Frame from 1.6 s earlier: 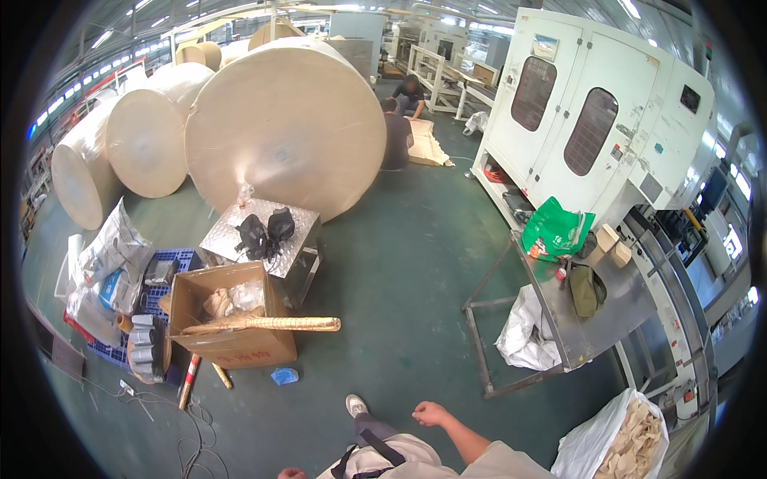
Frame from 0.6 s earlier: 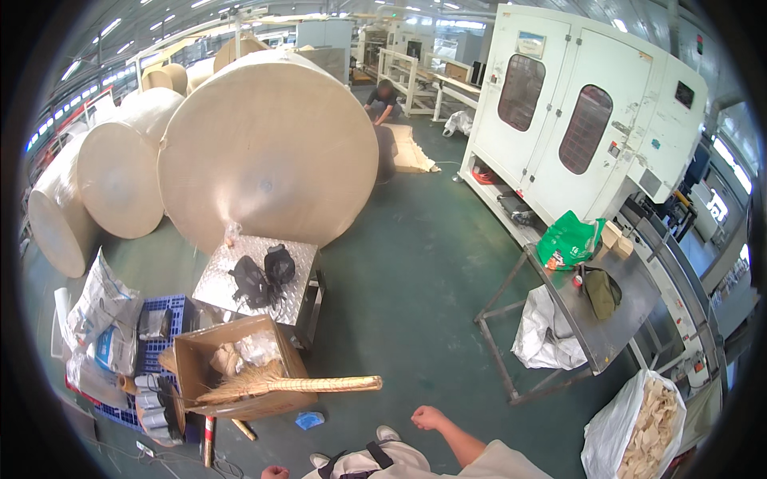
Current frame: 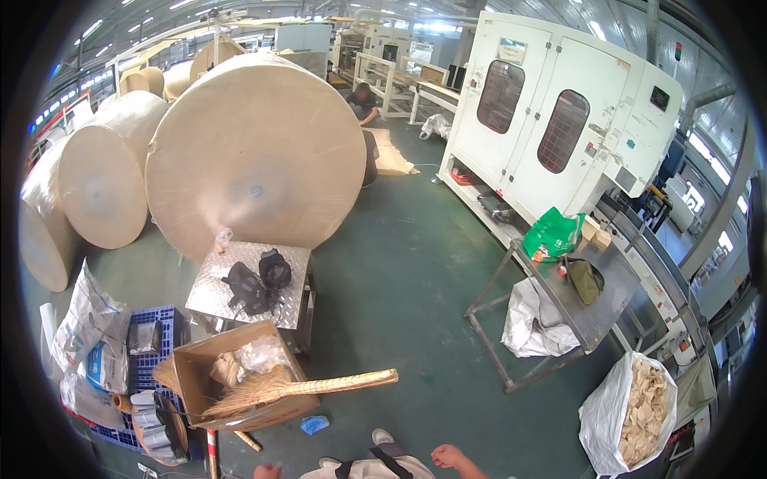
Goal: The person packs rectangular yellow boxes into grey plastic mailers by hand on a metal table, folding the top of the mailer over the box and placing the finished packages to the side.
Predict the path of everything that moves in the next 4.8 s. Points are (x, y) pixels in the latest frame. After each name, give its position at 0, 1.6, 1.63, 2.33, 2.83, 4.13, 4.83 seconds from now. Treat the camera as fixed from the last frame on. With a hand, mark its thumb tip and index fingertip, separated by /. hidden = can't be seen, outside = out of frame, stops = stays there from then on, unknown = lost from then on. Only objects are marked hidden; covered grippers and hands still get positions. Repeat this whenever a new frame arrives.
left hand: (278, 466)/(275, 469) outside outside unknown
right hand: (431, 455)/(431, 455) (305, 456)/(315, 455) (298, 458)/(309, 458) (157, 458)/(161, 459) (117, 456)/(118, 456) unknown

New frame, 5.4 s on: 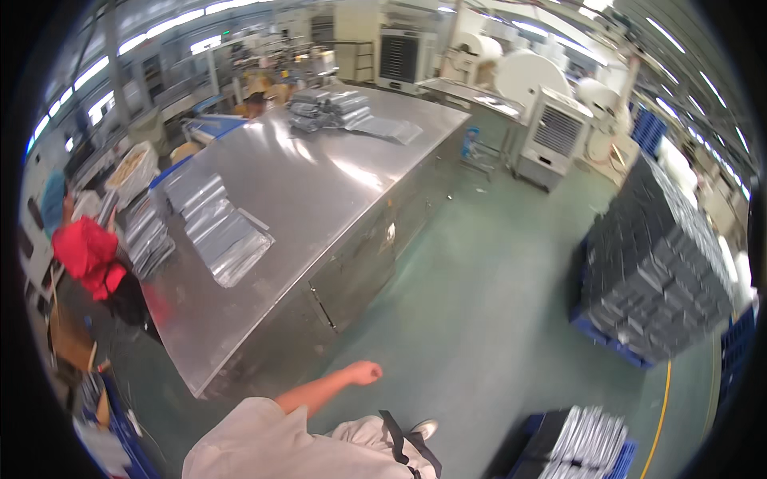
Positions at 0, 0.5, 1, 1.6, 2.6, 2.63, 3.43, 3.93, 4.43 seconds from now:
left hand: (373, 381)/(376, 378) (380, 380)/(378, 382) (445, 216)/(445, 216) (417, 170)/(413, 170) (361, 145)/(353, 148) (358, 144)/(351, 148) (352, 138)/(340, 138) (370, 131)/(357, 125) (388, 142)/(374, 136)
right hand: outside (558, 348)/(556, 347) (537, 329)/(532, 333) (483, 164)/(483, 166) (404, 131)/(402, 131) (404, 131)/(402, 131) (391, 119)/(388, 120) (388, 129)/(383, 122) (406, 123)/(404, 119)

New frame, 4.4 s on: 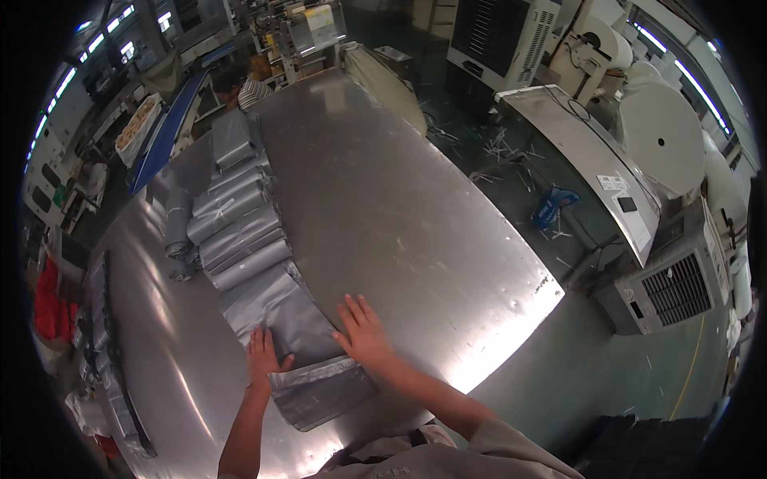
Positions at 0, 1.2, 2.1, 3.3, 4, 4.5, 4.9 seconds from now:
bundle of grey plastic mailers: (177, 218) (177, 218) (177, 218) (194, 283) (304, 372) (309, 362) (322, 365)
white plastic tie string: (175, 210) (175, 210) (175, 210) (179, 274) (302, 372) (302, 366) (306, 363)
left hand: (293, 358)/(269, 330) (343, 406)/(318, 388) (316, 401)/(288, 383) (316, 413)/(296, 391) (309, 411)/(294, 395) (308, 365)/(292, 366) (330, 367)/(304, 363)
right hand: (341, 333)/(347, 307) (511, 303)/(521, 285) (355, 386)/(353, 362) (226, 302)/(223, 291) (324, 391)/(320, 344) (329, 380)/(329, 345) (316, 355)/(305, 351)

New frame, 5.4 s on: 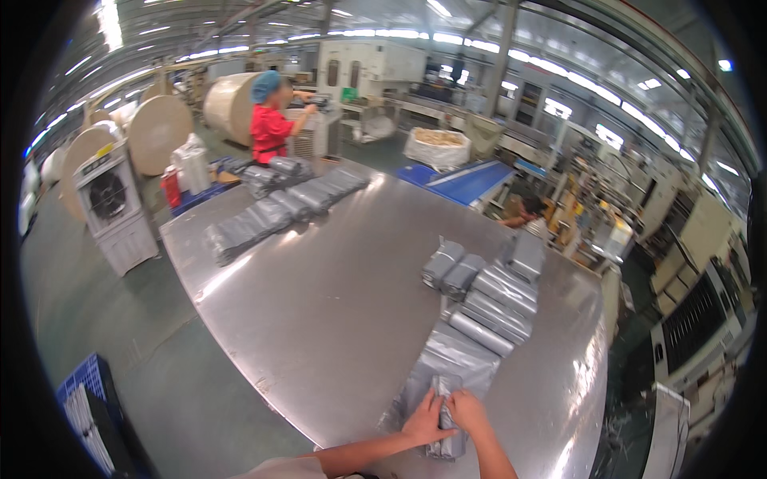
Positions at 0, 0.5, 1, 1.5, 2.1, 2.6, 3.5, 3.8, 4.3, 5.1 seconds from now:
bundle of grey plastic mailers: (446, 417) (446, 405) (448, 415) (448, 412) (452, 412) (448, 417) (448, 403) (445, 406) (450, 416) (487, 447)
white plastic tie string: (445, 400) (446, 400) (451, 409) (460, 401) (528, 438) outside hidden hidden hidden hidden
left hand: (455, 429)/(441, 395) (462, 431)/(446, 398) (461, 433)/(442, 397) (458, 434)/(435, 397) (455, 424)/(427, 394) (445, 411)/(421, 384) (434, 405)/(424, 388) (434, 402)/(426, 389) (438, 394)/(436, 399) (451, 396)/(472, 417)
right hand: (451, 401)/(455, 401) (452, 407)/(456, 402) (454, 410)/(460, 409) (486, 368)/(483, 379) (609, 458)/(598, 471) unknown

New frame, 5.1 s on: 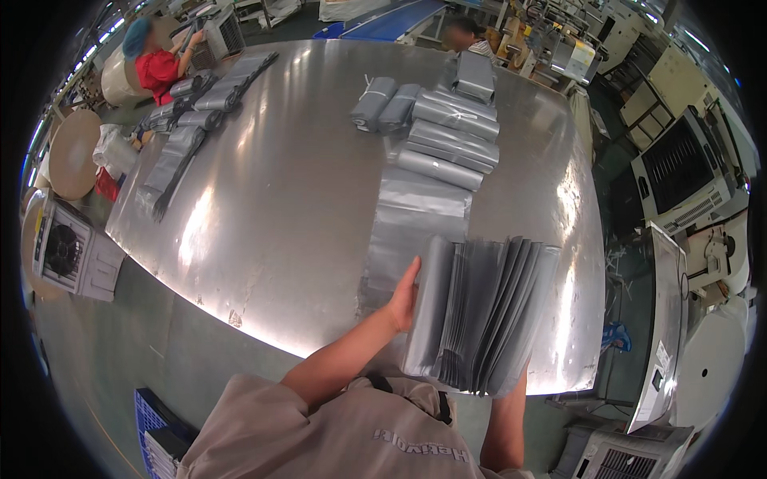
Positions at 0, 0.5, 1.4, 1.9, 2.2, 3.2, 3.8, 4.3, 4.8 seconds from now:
bundle of grey plastic mailers: (479, 314) (503, 322) (429, 310) (391, 327) (416, 230) (426, 235) stops
left hand: (417, 256)/(452, 275) (454, 295)/(456, 293) (432, 302)/(430, 259) (309, 314)/(310, 300) (351, 312)/(351, 300) (410, 177)/(393, 176) (393, 214)/(378, 205) (366, 286)/(357, 271) (385, 223)/(366, 213)
right hand: (521, 326)/(499, 317) (552, 330)/(524, 317) (480, 332)/(451, 322) (465, 319)/(465, 302) (488, 191)/(481, 163) (469, 201)/(481, 202) (473, 207)/(488, 208) (488, 281)/(494, 278) (481, 246)/(493, 246)

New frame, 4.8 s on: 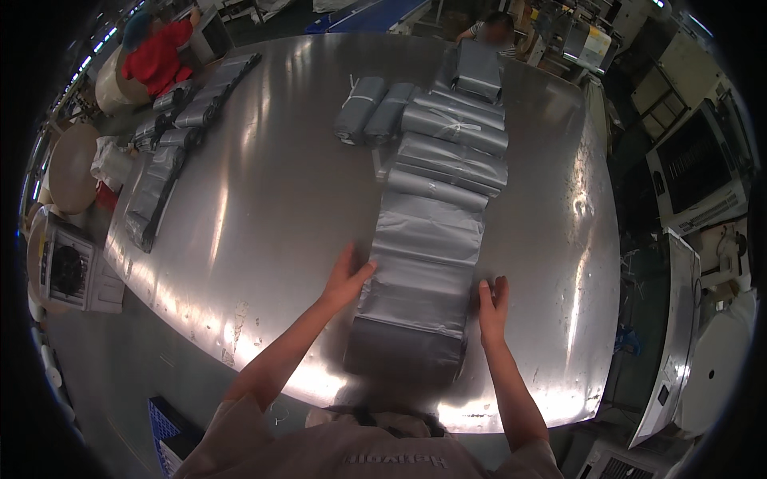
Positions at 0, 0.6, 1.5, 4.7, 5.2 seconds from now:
bundle of grey plastic mailers: (418, 281) (426, 282) (371, 315) stops
left hand: (375, 261)/(355, 244) (371, 285)/(357, 267) (357, 353)/(347, 321) (269, 358)/(257, 336) (255, 335)/(238, 316)
right hand: (485, 284)/(501, 278) (490, 288)/(493, 283) (499, 359)/(507, 353) outside/(569, 475) (502, 370)/(520, 360)

